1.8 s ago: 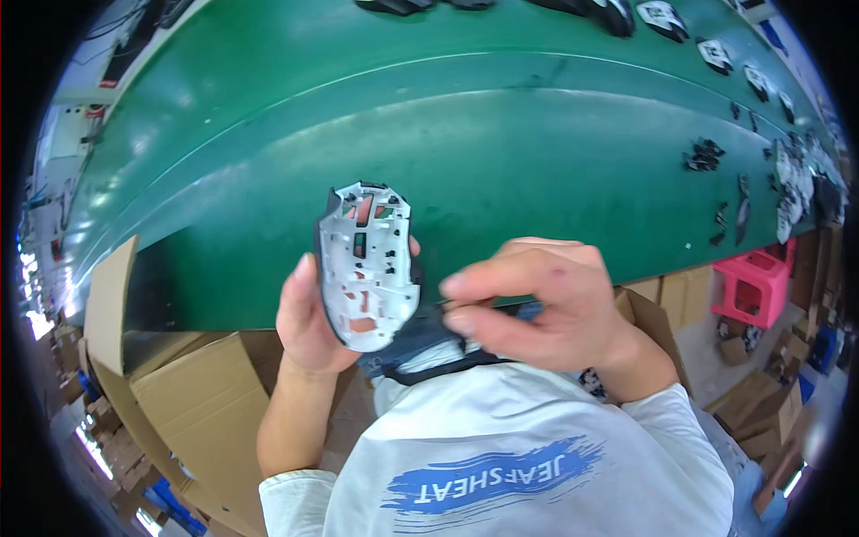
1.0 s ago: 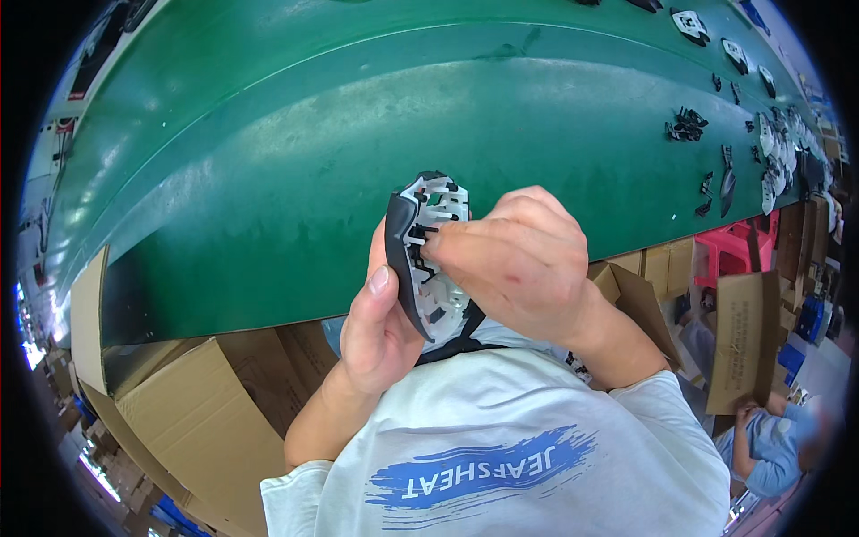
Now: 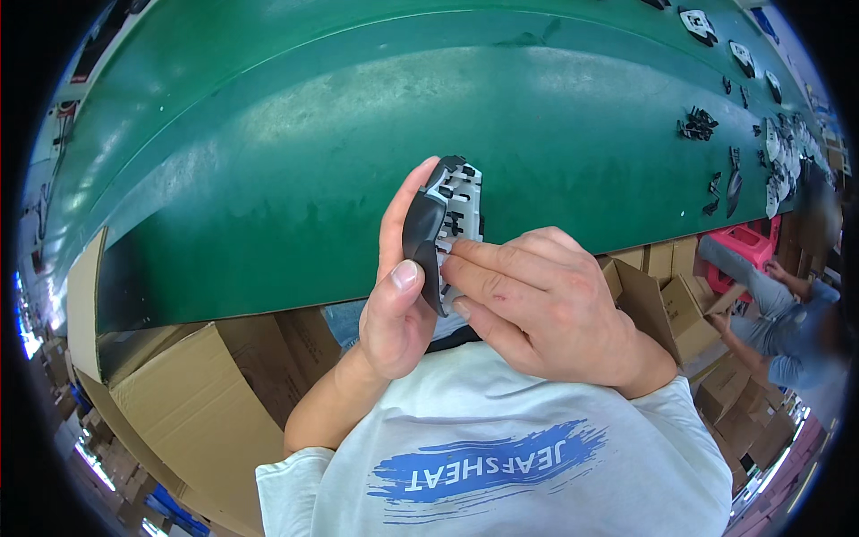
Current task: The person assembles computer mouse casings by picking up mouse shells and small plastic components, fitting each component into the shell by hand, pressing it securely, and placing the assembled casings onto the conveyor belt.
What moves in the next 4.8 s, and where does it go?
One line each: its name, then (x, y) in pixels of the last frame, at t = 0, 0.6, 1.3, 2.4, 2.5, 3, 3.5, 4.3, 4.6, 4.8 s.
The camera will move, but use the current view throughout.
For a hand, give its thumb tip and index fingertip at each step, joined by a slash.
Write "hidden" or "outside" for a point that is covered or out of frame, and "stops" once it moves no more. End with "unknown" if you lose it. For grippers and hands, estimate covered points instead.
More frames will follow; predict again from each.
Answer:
white and black mouse shell: (440, 231) (404, 206) (114, 452) hidden hidden hidden hidden hidden hidden hidden
white and black mouse shell: outside outside outside outside outside (183, 29) (391, 218) (429, 237) stops
small black plastic button piece: (450, 226) (395, 202) hidden hidden hidden hidden hidden hidden hidden hidden
small black plastic button piece: hidden hidden hidden (576, 134) (577, 140) (554, 173) (410, 227) (435, 232) stops
left hand: (407, 265)/(425, 165) (337, 223)/(389, 143) (116, 450)/(108, 423) outside outside (131, 106)/(199, 48) (323, 246)/(397, 164) (384, 264)/(432, 184) (377, 246)/(444, 196) (383, 242)/(449, 204)
right hand: (477, 301)/(450, 271) (447, 270)/(412, 247) (699, 139)/(705, 128) (597, 142)/(598, 134) (593, 150)/(595, 144) (560, 166)/(570, 160) (447, 237)/(423, 222) (467, 229)/(473, 228) (460, 229)/(472, 220) (460, 234)/(464, 225)

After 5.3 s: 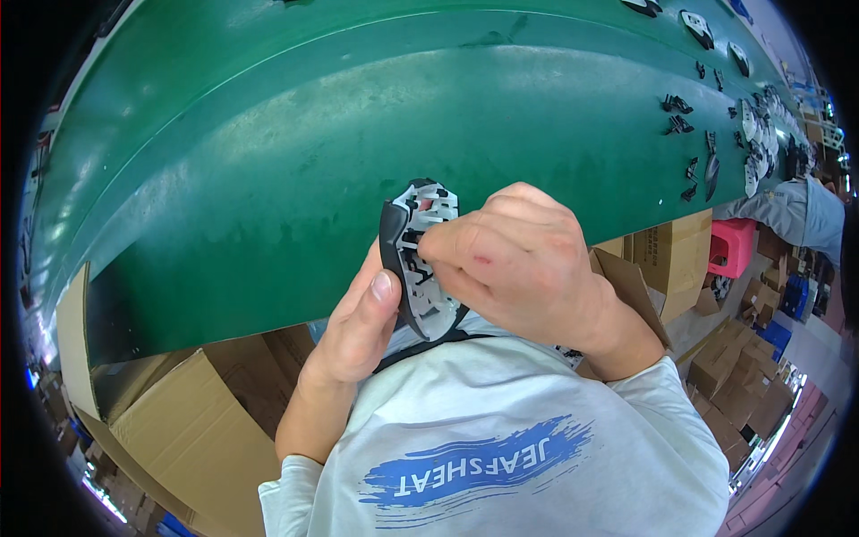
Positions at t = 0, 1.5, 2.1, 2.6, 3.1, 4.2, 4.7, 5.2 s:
white and black mouse shell: (421, 259) (399, 231) (356, 199) (114, 363) hidden hidden hidden hidden
white and black mouse shell: outside outside outside outside outside (224, 9) (326, 229) (418, 263)
small black plastic button piece: (416, 252) (395, 228) (356, 194) hidden hidden hidden hidden hidden
small black plastic button piece: hidden hidden hidden hidden hidden (547, 119) (479, 239) (411, 258)
left hand: (371, 269)/(422, 211) (349, 266)/(391, 192) (270, 205)/(367, 149) (95, 393)/(93, 341) unknown
right hand: (449, 252)/(436, 247) (452, 293)/(420, 270) (516, 195)/(508, 157) (669, 148)/(671, 137) (668, 114)/(672, 109) (562, 132)/(568, 130) (490, 224)/(490, 206) (452, 272)/(432, 263)

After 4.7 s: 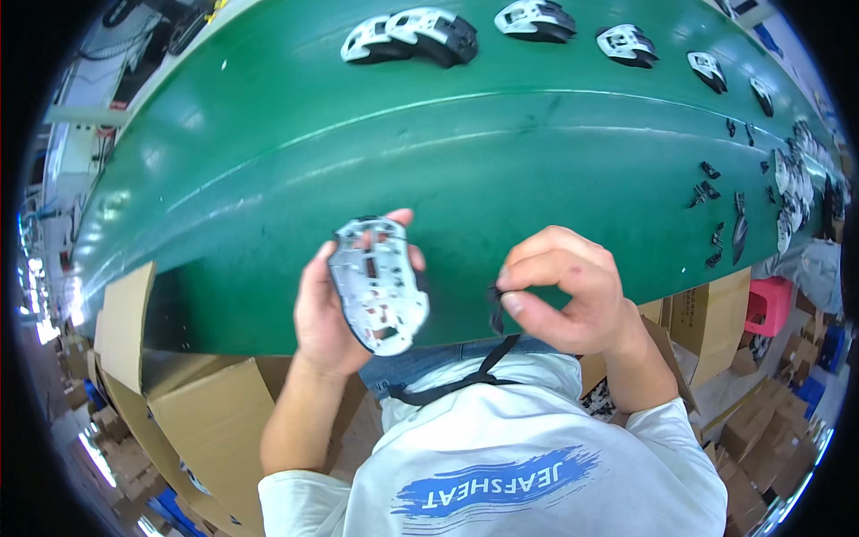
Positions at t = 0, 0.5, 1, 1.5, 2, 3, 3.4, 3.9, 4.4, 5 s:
white and black mouse shell: (377, 285) (450, 322) (453, 323) (445, 306) (432, 318) (444, 319) (418, 304) (218, 359) hidden hidden
small black plastic button piece: (495, 307) (442, 316) (448, 318) (437, 298) (424, 311) (414, 301) (410, 297) hidden hidden hidden
small black plastic button piece: hidden hidden hidden hidden hidden hidden hidden hidden (701, 189) (618, 202)
left hand: (320, 240)/(401, 215) (402, 286)/(467, 260) (398, 281)/(466, 252) (385, 280)/(446, 233) (358, 311)/(426, 239) (369, 314)/(433, 249) (345, 292)/(412, 240) (173, 367)/(188, 300) (133, 432)/(127, 419) (282, 110)/(270, 53)
right hand: (507, 295)/(506, 283) (475, 330)/(458, 323) (496, 336)/(482, 328) (479, 360)/(455, 334) (472, 364)/(447, 340) (472, 362)/(450, 345) (458, 359)/(429, 336) (643, 228)/(643, 209) (688, 196)/(699, 202) (627, 213)/(626, 193)

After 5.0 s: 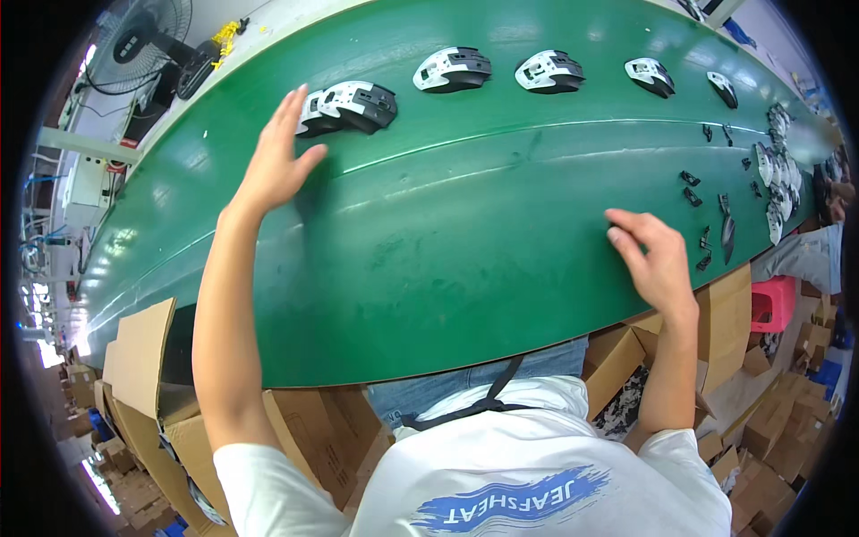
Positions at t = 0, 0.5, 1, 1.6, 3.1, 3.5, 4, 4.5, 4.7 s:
white and black mouse shell: (315, 114) (264, 204) (435, 319) (462, 319) (460, 316) (430, 304) (386, 313) hidden hidden
small black plastic button piece: (613, 226) (540, 279) (434, 321) (466, 316) (457, 315) (435, 299) (390, 309) hidden hidden
left hand: (310, 151)/(298, 98) (253, 210)/(251, 179) (367, 332)/(424, 282) (416, 315)/(462, 280) (413, 322)/(448, 278) (372, 298)/(429, 258) (307, 316)/(370, 265) (166, 368)/(161, 341) (167, 340)/(161, 319)
right hand: (622, 235)/(620, 216) (543, 287)/(541, 264) (458, 321)/(456, 314) (485, 317)/(487, 319) (495, 363)/(467, 340) (501, 344)/(480, 329) (677, 241)/(676, 228) (685, 251)/(688, 242) (703, 259)/(705, 252)

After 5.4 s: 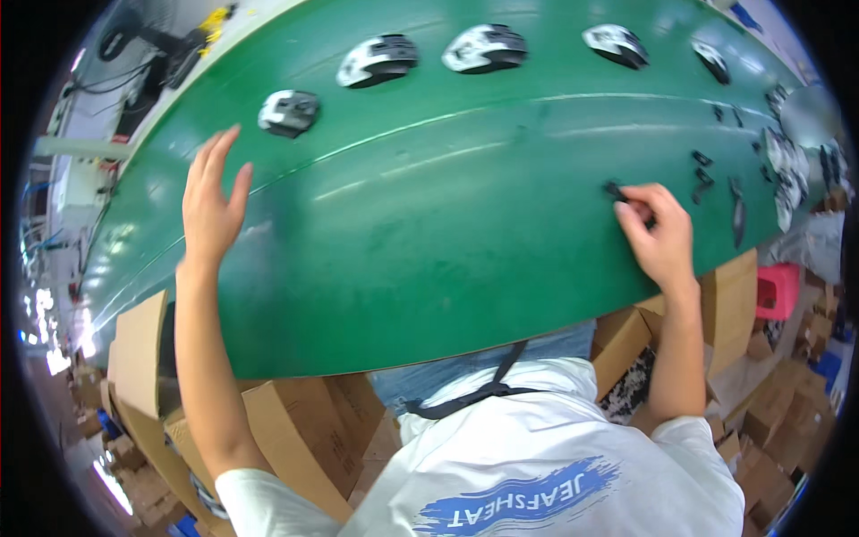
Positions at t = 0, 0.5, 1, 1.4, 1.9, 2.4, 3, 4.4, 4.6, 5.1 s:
white and black mouse shell: (289, 113) (234, 137) (391, 290) (443, 307) (461, 315) (472, 323) (467, 317) (457, 286) (457, 300) (492, 315)
small black plastic button piece: (616, 192) (583, 170) (454, 328) (450, 309) (464, 317) (464, 320) (466, 315) (455, 279) (458, 296) hidden
left hand: (234, 172)/(227, 132) (249, 133)/(225, 117) (328, 287)/(381, 243) (385, 308)/(440, 263) (406, 305)/(462, 272) (425, 310)/(471, 279) (405, 304)/(468, 273) (389, 278)/(446, 234) (388, 290)/(451, 248) (493, 369)/(451, 258)
right hand: (626, 206)/(628, 195) (588, 182)/(597, 165) (472, 326)/(470, 307) (469, 306)/(469, 299) (481, 312)/(487, 312) (489, 322)/(489, 317) (490, 346)/(474, 304) (501, 322)/(484, 299) (487, 313)/(466, 289) (498, 323)/(497, 306)

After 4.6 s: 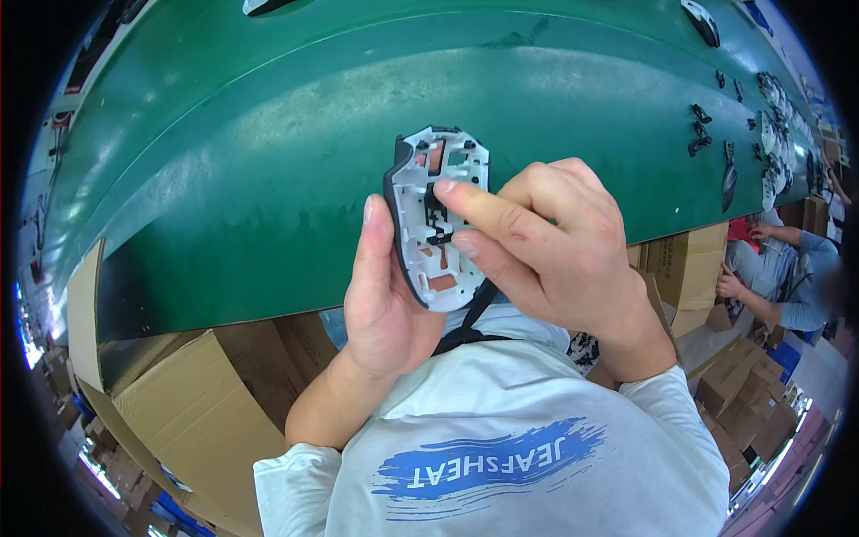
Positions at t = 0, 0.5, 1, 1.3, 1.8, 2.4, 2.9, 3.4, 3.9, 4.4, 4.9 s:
white and black mouse shell: (438, 217) (478, 240) (528, 287) (499, 264) (124, 378) hidden hidden hidden hidden hidden hidden
white and black mouse shell: (266, 5) (266, 5) (266, 5) (266, 5) (266, 5) (266, 5) (266, 5) (206, 24) (375, 228) (425, 232) (420, 235)
small black plastic button piece: hidden hidden hidden hidden (695, 136) (644, 130) (577, 150) (561, 185) (373, 222) (416, 224) (405, 232)
left hand: (347, 203)/(433, 152) (488, 310)/(433, 163) (541, 376)/(506, 217) (528, 364)/(476, 192) (121, 370)/(113, 299) (102, 359)/(92, 343) (92, 184)/(75, 149) (229, 36)/(213, 9) (281, 230)/(355, 157) (353, 215)/(421, 177) (345, 217)/(412, 179)
right hand: (473, 237)/(452, 202) (486, 252)/(490, 228) (501, 310)/(515, 284) (488, 272)/(495, 253) (658, 144)/(662, 133) (640, 134)/(643, 126) (583, 156)/(588, 147) (565, 191)/(572, 185) (401, 226)/(413, 212) (438, 230)/(449, 222) (460, 260)/(439, 237)

